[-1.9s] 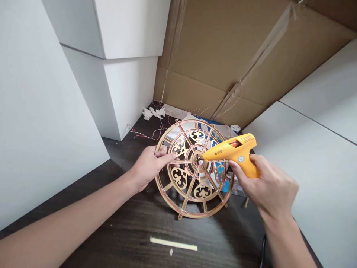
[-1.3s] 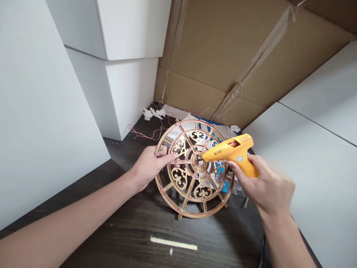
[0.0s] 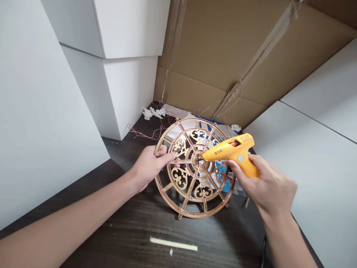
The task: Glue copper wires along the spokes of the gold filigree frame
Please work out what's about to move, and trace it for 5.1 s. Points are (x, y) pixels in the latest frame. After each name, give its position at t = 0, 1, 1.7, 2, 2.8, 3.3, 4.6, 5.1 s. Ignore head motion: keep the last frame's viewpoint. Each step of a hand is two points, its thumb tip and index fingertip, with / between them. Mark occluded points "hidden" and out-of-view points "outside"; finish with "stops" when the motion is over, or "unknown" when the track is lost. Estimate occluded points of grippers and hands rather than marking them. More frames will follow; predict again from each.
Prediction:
right hand: (231, 162)/(248, 157) (226, 165)/(249, 166) (230, 164)/(245, 161) (229, 164)/(243, 161) (229, 165)/(242, 159) (229, 164)/(245, 160) (233, 164)/(250, 165) (231, 164)/(246, 163)

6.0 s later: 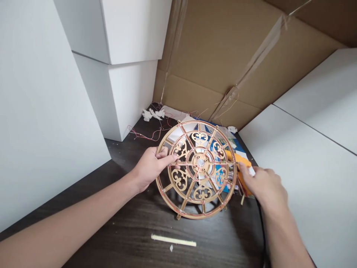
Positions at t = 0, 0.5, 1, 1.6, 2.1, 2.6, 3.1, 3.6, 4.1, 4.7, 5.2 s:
right hand: (240, 162)/(252, 169) (198, 171)/(200, 163) (203, 170)/(202, 168) (202, 167)/(202, 166) (202, 166)/(202, 165) (202, 164)/(202, 165) (203, 163)/(214, 158) (203, 158)/(205, 144) (205, 163)/(208, 148) (212, 166)/(210, 165) (215, 173)/(217, 173)

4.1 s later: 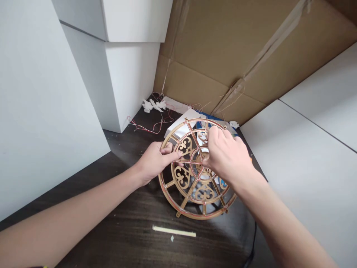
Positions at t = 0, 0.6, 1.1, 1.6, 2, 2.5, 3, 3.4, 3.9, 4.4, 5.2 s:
right hand: (207, 157)/(211, 142) (215, 161)/(213, 159) (217, 167)/(218, 167) (208, 162)/(206, 159) (202, 157)/(215, 141) (203, 158)/(207, 121) (220, 155)/(222, 146) (226, 174)/(222, 170) (209, 157)/(204, 156) (207, 161)/(206, 159) (207, 163)/(204, 161)

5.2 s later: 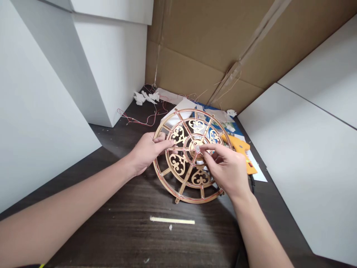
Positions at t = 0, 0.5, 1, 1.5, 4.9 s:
round gold filigree frame with copper wires: (195, 151) (195, 151) (195, 152) (195, 152) (206, 149)
left hand: (179, 143)/(156, 143) (179, 146)/(157, 144) (180, 147)/(156, 143) (181, 146)/(156, 143) (173, 137)/(160, 141)
right hand: (204, 151)/(200, 150) (196, 158)/(202, 151) (202, 152)/(207, 146) (200, 153)/(201, 151) unknown

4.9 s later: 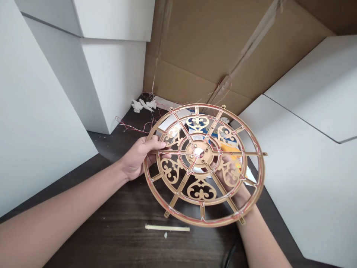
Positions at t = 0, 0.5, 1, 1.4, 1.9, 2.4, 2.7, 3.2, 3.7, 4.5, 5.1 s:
round gold filigree frame with copper wires: (200, 156) (199, 156) (196, 156) (198, 158) (198, 163) (197, 164) (194, 162) (194, 165) (195, 162) stops
left hand: (169, 145)/(157, 149) (171, 146)/(154, 150) (171, 146)/(153, 151) (177, 150)/(150, 155) stops

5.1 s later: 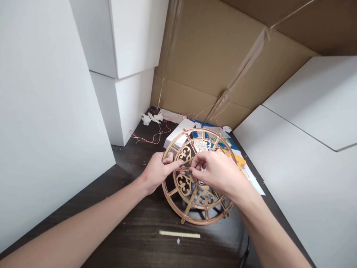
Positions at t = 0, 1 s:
left hand: (186, 162)/(163, 163) (183, 171)/(166, 161)

